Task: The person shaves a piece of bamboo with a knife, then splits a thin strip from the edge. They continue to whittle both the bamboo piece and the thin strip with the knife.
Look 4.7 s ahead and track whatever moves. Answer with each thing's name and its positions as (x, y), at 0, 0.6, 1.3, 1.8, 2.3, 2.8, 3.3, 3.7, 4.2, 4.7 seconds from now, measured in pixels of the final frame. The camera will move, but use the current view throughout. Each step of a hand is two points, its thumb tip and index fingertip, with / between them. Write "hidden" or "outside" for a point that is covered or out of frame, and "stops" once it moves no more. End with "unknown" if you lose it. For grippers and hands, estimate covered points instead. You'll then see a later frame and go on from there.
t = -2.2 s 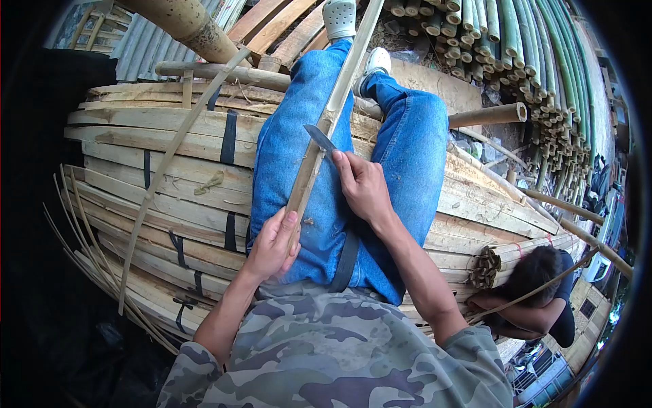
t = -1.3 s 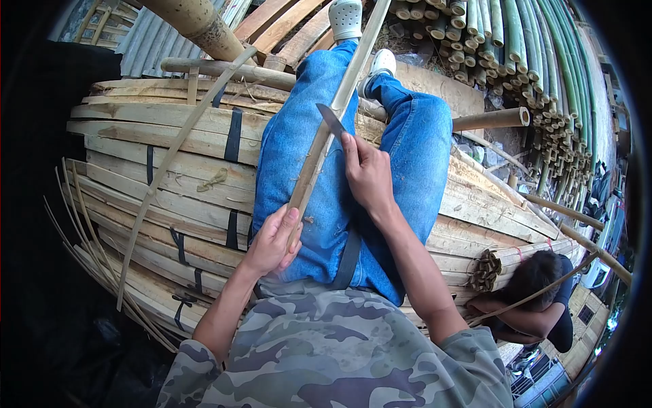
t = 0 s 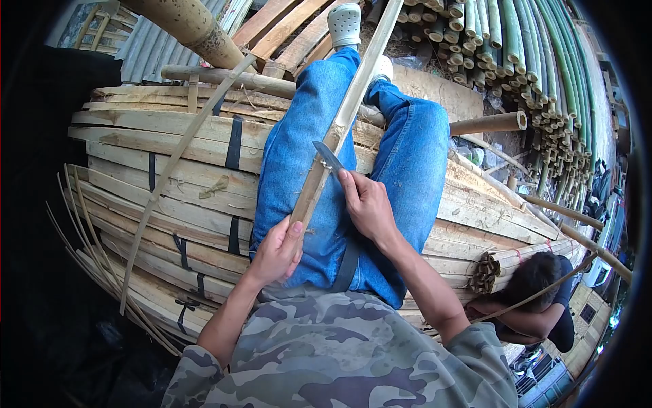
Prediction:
knife with blue handle: (337, 167) (336, 162) (340, 170) (332, 126) (343, 127) (328, 167) (340, 125) (339, 166) (343, 131) (330, 152)
right hand: (340, 173)/(346, 190) (340, 164)/(344, 183) (343, 171)/(346, 189) (338, 126)/(342, 143) (345, 131)/(351, 152) (330, 172)/(337, 191) (345, 128)/(350, 146) (342, 171)/(346, 189) (347, 135)/(351, 155) (333, 157)/(337, 174)

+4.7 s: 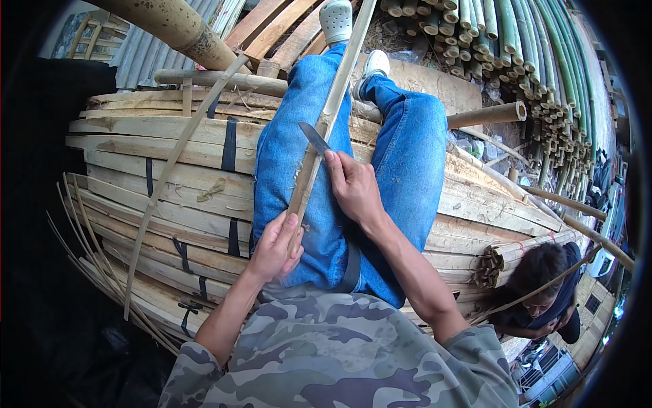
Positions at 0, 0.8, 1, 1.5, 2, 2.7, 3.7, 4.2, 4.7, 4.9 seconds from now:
long split bamboo slat: (328, 118) (327, 117) (326, 122) (330, 121) (329, 120) (327, 120) (330, 121) (331, 117) (363, 118) (375, 123)
knife with blue handle: (325, 150) (331, 133) (322, 178) (395, 133) (320, 201) (317, 194) (339, 137) (353, 154) (384, 185) (390, 188)
left hand: (292, 213)/(302, 228) (294, 212)/(304, 226) (293, 213)/(303, 226) (305, 219)/(305, 236) (303, 220)/(303, 234) (304, 221)/(307, 228) (304, 224)/(309, 228) (288, 216)/(313, 216) (317, 159)/(362, 179) (351, 180)/(373, 191)
right hand: (328, 156)/(333, 172) (335, 138)/(340, 155) (327, 175)/(334, 191) (398, 149)/(385, 140) (336, 218)/(316, 202) (336, 213)/(311, 198) (352, 168)/(336, 150) (364, 155)/(362, 169) (396, 196)/(385, 200) (404, 200)/(393, 206)

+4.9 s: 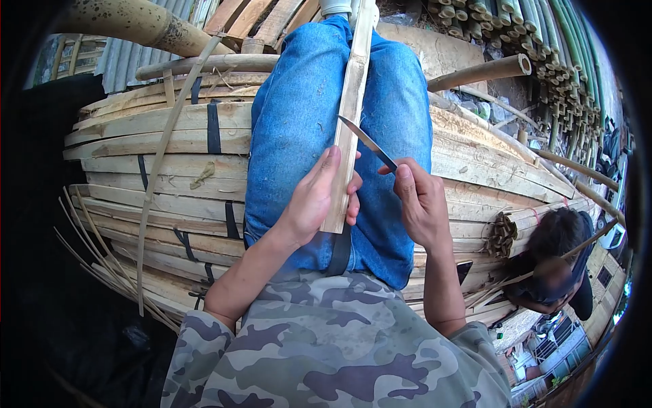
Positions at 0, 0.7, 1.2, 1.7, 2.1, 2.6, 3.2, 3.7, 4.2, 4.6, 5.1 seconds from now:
long split bamboo slat: (354, 82) (358, 72) (356, 64) (358, 70) (376, 68) (376, 66) (381, 61) (379, 74) (381, 78) (378, 76) (371, 73)
knife with blue handle: (379, 153) (388, 158) (381, 150) (397, 129) (391, 154) (382, 151) (378, 168) (395, 204) (379, 213) (382, 204) (370, 181)
left hand: (332, 147)/(361, 157) (346, 170)/(353, 168) (351, 163)/(356, 163) (355, 165)/(360, 166) (359, 153)/(383, 155) (365, 164)/(377, 149) (366, 164)/(384, 154) (360, 166)/(386, 179) (354, 189)/(363, 221) (357, 186)/(361, 219) (344, 182)/(352, 218)
right hand: (395, 165)/(385, 173) (399, 171)/(396, 175) (393, 162)/(389, 168) (411, 143)/(401, 153) (401, 169)/(398, 166) (392, 156)/(405, 164) (382, 176)/(391, 172) (395, 212)/(408, 204) (378, 225)/(403, 217) (379, 215)/(407, 205) (362, 191)/(385, 184)

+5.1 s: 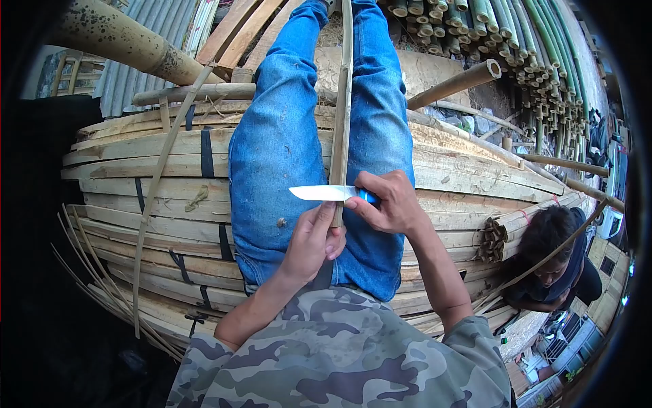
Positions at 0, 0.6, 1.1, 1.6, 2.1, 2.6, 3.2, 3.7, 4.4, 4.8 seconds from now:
long split bamboo slat: (343, 94) (345, 87) (344, 78) (348, 88) (342, 84) (346, 83) (340, 82) (345, 89) (337, 87) (331, 95)
knife with blue handle: (349, 193) (355, 165) (387, 95) (367, 211) (360, 121) (362, 119) (351, 124) (351, 168) (350, 188) (353, 192)
left hand: (325, 194)/(335, 227) (327, 197)/(333, 235) (331, 196)/(338, 236) (340, 207)/(354, 224) (329, 196)/(332, 234) (343, 202)/(338, 238) (339, 202)/(338, 231) (343, 196)/(359, 206) (344, 204)/(352, 200) (341, 206)/(345, 203)
right hand: (342, 202)/(364, 195) (361, 176)/(378, 173) (388, 107)/(406, 123) (368, 225)/(392, 218) (362, 129)/(385, 143) (366, 126)/(391, 135) (357, 135)/(384, 146) (355, 177)/(379, 188) (350, 196)/(372, 211) (357, 201)/(382, 205)

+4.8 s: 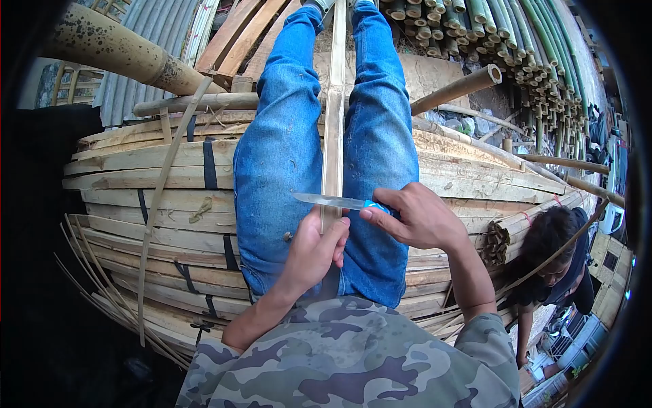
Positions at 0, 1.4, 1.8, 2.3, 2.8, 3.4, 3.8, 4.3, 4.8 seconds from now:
long split bamboo slat: (334, 107) (344, 125) (341, 127) (334, 127) (332, 127) (339, 126) (332, 125) (326, 126) (326, 126)
knife with blue handle: (358, 204) (357, 247) (353, 248) (344, 243) (342, 245) (348, 238) (339, 231) (332, 225) (329, 220)
left hand: (346, 218)/(350, 215) (334, 263)/(333, 210) (331, 264)/(330, 210) (313, 256)/(317, 208) (312, 252)/(319, 209) (318, 245)/(325, 208) (304, 234)/(319, 208) (297, 220)/(315, 212) (293, 214)/(315, 215)
right hand: (362, 214)/(387, 216) (364, 261)/(391, 254) (360, 260)/(387, 253) (350, 257)/(380, 251) (346, 259)/(378, 256) (355, 251)/(382, 246) (344, 243)/(371, 240) (336, 239)/(364, 235) (331, 233)/(357, 232)

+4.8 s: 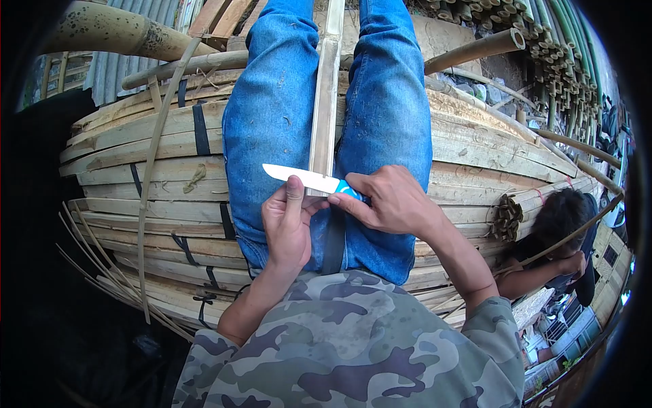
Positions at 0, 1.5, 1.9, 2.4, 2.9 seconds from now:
long split bamboo slat: (327, 78) (333, 69) (330, 66) (333, 65) (318, 61)
knife with blue handle: (332, 186) (335, 181) (332, 179) (364, 122) (347, 137)
left hand: (290, 180)/(315, 180) (315, 188)/(332, 179) (316, 184)/(332, 181) (322, 186)/(331, 179) (292, 176)/(308, 175)
right hand: (334, 202)/(364, 200) (343, 196)/(369, 191) (340, 193)/(364, 186) (367, 131)/(383, 154) (346, 143)/(358, 154)

